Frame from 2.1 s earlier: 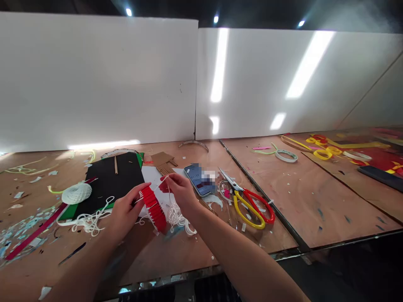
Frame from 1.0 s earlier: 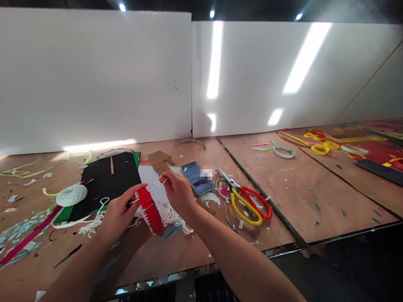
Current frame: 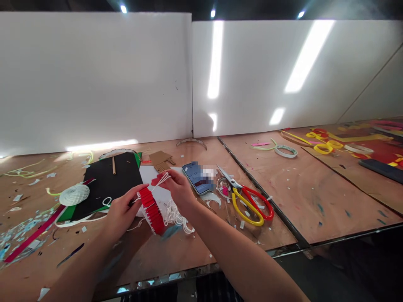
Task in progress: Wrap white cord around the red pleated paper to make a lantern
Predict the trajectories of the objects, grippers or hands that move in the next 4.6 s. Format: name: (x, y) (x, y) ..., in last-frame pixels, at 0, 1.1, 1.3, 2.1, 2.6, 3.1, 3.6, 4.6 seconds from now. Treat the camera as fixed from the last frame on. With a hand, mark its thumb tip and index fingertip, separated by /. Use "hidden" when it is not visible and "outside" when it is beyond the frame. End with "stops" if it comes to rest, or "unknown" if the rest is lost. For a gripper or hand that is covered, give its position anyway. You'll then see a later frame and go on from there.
red pleated paper lantern: (152, 211) (147, 209) (148, 210) (146, 214) (143, 210) (139, 209) (141, 210) (144, 210)
white cord: (176, 216) (174, 216) (173, 211) (168, 198) (170, 207) (172, 215) (171, 207) (171, 216)
left hand: (141, 198)/(146, 186) (134, 201)/(142, 186) (136, 200)/(143, 186) (131, 202)/(140, 188) (130, 200)/(139, 187) (126, 199)/(134, 186) (129, 200)/(137, 187) (132, 199)/(139, 188)
right hand: (164, 175)/(160, 178) (161, 195)/(151, 195) (166, 182)/(161, 185) (164, 171)/(157, 178) (166, 180)/(158, 181) (161, 195)/(150, 191) (154, 189)/(145, 182) (160, 195)/(153, 196)

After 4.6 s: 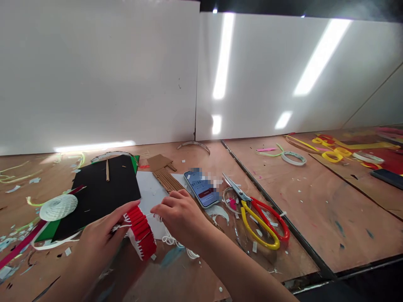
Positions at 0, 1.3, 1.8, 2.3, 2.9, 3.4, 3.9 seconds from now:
white cord: (173, 242) (122, 222) (123, 216) (119, 212) (163, 240) stops
left hand: (126, 220)/(135, 204) (112, 218)/(114, 218) (112, 214)/(112, 211) (102, 202)/(99, 198) (134, 213)/(133, 215) (99, 203)/(103, 200) (142, 222)/(140, 220)
right hand: (161, 214)/(151, 215) (153, 223)/(139, 212) (156, 223)/(140, 212) (157, 220)/(142, 210) (156, 217)/(142, 210) (158, 215)/(143, 207) (156, 215)/(144, 206)

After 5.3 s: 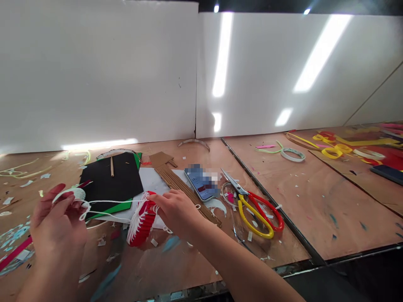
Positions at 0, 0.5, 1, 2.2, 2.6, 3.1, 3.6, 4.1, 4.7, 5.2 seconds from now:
red pleated paper lantern: (142, 220) (140, 221) (150, 222) (151, 223) (153, 223) (155, 221) (154, 215) (163, 221) (169, 221) (161, 224)
white cord: (101, 210) (116, 201) (171, 224) (172, 217) (171, 221) (172, 222) (176, 224) (184, 225) (185, 226) (191, 226)
left hand: (82, 196)/(68, 186) (101, 195)/(105, 185) (123, 197)/(127, 188) (141, 210)/(149, 200) (142, 208)/(149, 200) (136, 204)/(143, 195) (103, 202)/(116, 188) (149, 217)/(163, 211) (171, 219)/(176, 213) (134, 201)/(144, 194)
right hand: (157, 207)/(148, 200) (158, 211)/(145, 199) (160, 206)/(145, 202) (167, 182)/(166, 187) (165, 200)/(161, 204) (160, 195)/(151, 195) (168, 195)/(155, 196) (179, 172)/(171, 176) (207, 155)/(200, 160) (203, 170)/(195, 172)

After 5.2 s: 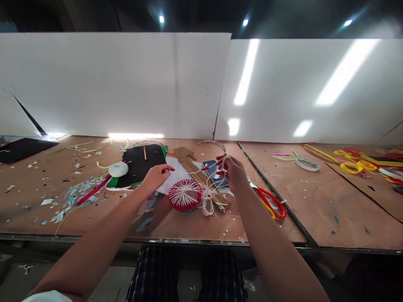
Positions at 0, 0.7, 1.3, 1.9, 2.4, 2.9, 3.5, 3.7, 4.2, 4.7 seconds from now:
red pleated paper lantern: (185, 195) (192, 195) (186, 185) (178, 174) stops
white cord: (210, 195) (212, 199) (210, 199) (200, 196) (191, 197) (190, 197) (189, 197) (190, 197) (203, 200) (221, 200)
left hand: (169, 173)/(174, 172) (199, 211)/(198, 183) (189, 197)/(193, 175) (182, 182)/(169, 159) (183, 184)/(164, 156) (182, 185)/(169, 159) (182, 185)/(169, 159) (182, 185)/(168, 159) (182, 184)/(178, 165) (184, 184)/(183, 168)
right hand: (223, 157)/(217, 158) (212, 181)/(207, 182) (208, 162)/(208, 162) (190, 163)/(188, 165) (183, 169)/(179, 170) (184, 171)/(180, 172) (186, 173)/(179, 172) (182, 176)/(178, 173) (182, 177)/(182, 174) (185, 177)/(184, 176)

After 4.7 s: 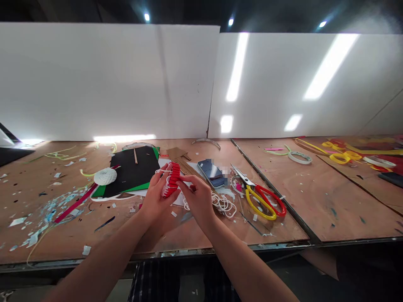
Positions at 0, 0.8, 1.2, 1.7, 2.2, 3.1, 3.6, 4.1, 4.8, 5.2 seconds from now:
red pleated paper lantern: (171, 180) (168, 181) (175, 181) (173, 189) (171, 190) (173, 197) (169, 197) (165, 194) (169, 193) (170, 194)
white cord: (220, 204) (220, 203) (222, 204) (220, 203) (195, 204) (203, 206) (203, 206) (215, 205) (221, 204) (222, 204)
left hand: (178, 188)/(177, 172) (172, 181)/(167, 171) (178, 184)/(180, 175) (175, 181)/(176, 173) (175, 182)/(176, 175) (153, 164)/(156, 166) (169, 179)/(171, 176) (176, 188)/(180, 180) stops
right hand: (179, 181)/(177, 180) (179, 184)/(174, 185) (182, 184)/(178, 186) (185, 180)/(184, 184) (197, 175)/(195, 178) (191, 189)/(184, 183) (181, 185)/(183, 189) (182, 185)/(182, 190) (185, 185)/(181, 184) (182, 184)/(183, 187)

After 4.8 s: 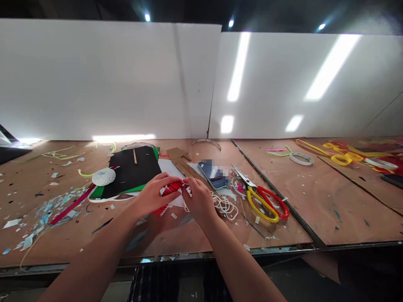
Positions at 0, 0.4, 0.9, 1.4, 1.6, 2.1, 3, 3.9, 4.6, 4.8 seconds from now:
red pleated paper lantern: (169, 195) (170, 195) (169, 194) (169, 194) (168, 194) (171, 192) (173, 189) stops
white cord: (222, 206) (223, 206) (223, 206) (222, 206) (222, 205) (222, 204) (222, 202) (207, 199) stops
left hand: (179, 191)/(183, 181) (178, 190)/(181, 181) (179, 189)/(183, 175) (180, 190)/(182, 174) (176, 188)/(181, 173) (174, 183)/(179, 179) (176, 182)/(178, 176) stops
right hand: (185, 187)/(182, 185) (183, 185)/(183, 188) (181, 186)/(181, 187) (182, 185)/(180, 188) (180, 186)/(178, 187) (180, 186)/(175, 186) (183, 187)/(177, 187) (211, 175)/(208, 183) (228, 175)/(221, 178) (229, 175)/(221, 177)

